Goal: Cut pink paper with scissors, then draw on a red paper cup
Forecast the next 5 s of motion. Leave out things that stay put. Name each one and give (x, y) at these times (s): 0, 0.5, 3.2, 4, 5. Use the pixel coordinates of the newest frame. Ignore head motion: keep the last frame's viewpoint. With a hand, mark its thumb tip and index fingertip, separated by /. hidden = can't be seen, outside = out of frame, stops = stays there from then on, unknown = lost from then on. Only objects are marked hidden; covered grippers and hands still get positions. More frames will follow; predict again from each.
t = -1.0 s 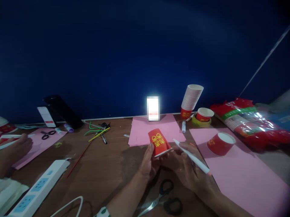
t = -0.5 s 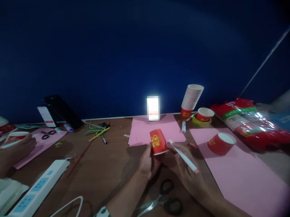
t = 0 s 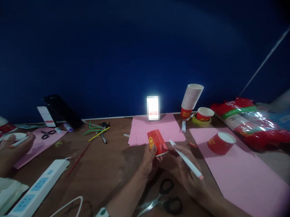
red paper cup with gold print: (157, 143) (161, 142) (161, 148) stops
left hand: (155, 145)/(160, 141) (154, 141)/(163, 139) (154, 142)/(166, 147) (154, 143)/(165, 146) (154, 142)/(165, 145)
right hand: (179, 157)/(173, 146) (180, 153)/(173, 144) (176, 159)/(173, 163) (177, 158)/(177, 165) (179, 156)/(178, 163)

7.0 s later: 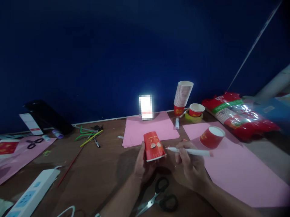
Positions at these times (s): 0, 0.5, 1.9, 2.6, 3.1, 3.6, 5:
white marker with pink end: (190, 151) (178, 160) hidden hidden (178, 159) hidden (182, 153)
right hand: (180, 147)/(177, 152) (170, 157)/(165, 152) unknown

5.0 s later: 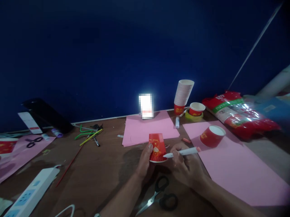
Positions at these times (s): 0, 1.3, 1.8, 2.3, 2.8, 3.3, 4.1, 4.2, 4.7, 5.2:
left hand: (152, 144)/(160, 143) (153, 147)/(157, 145) (153, 147)/(159, 146) (152, 146)/(157, 146) (151, 144)/(157, 144) (153, 147)/(159, 145) (158, 149)/(160, 142) (158, 149)/(161, 142) (156, 148)/(160, 144) (154, 147)/(159, 143)

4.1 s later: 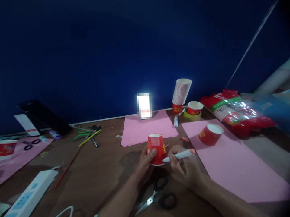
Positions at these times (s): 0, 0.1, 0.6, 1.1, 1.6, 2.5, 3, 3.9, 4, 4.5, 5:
left hand: (156, 149)/(159, 142) (156, 149)/(159, 142) (154, 148)/(159, 144) (152, 146)/(158, 143) (152, 147)/(159, 144) (150, 145)/(160, 143) (154, 149)/(159, 143) (152, 147)/(158, 146) stops
right hand: (171, 154)/(171, 161) (171, 154)/(171, 160) (171, 152)/(170, 159) (171, 151)/(171, 158) (172, 150)/(173, 159) (173, 150)/(174, 159) (174, 151)/(174, 159) (173, 149)/(174, 158) (172, 149)/(173, 158) (175, 150)/(175, 158) (173, 152)/(173, 159)

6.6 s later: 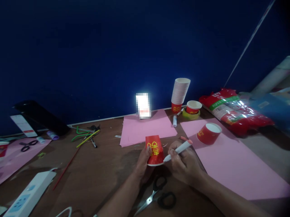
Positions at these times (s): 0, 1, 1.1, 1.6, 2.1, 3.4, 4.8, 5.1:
red paper cup with gold print: hidden (154, 151) (154, 151) (152, 144) (151, 144) (151, 142) (148, 142) (143, 142)
white marker with pink end: (178, 151) (177, 152) (179, 151) (178, 155) (174, 155) (170, 153) (171, 154) (175, 155)
right hand: (172, 150)/(173, 158) (171, 152)/(171, 159) (172, 150)/(172, 158) (171, 151)/(164, 147) (167, 153)/(163, 145) (163, 152)/(160, 145) (164, 153)/(162, 147) (168, 150)/(166, 145)

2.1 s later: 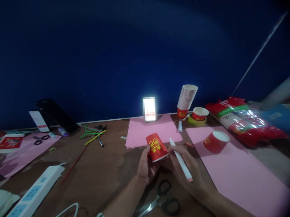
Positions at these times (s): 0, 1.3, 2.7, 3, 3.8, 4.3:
red paper cup with gold print: (157, 148) (157, 146) (154, 145) (150, 145) (161, 150) (162, 152)
white marker with pink end: (181, 160) (176, 158) (178, 159) (182, 160) (188, 161) hidden
left hand: (151, 145)/(158, 143) (153, 146)/(154, 141) (149, 145)/(157, 144) (143, 143)/(157, 143) (153, 144)/(166, 149) (157, 147)/(165, 149)
right hand: (174, 157)/(170, 149) (169, 156)/(166, 149) (170, 157)/(169, 151) (174, 155)/(172, 149) (178, 158)/(174, 156) unknown

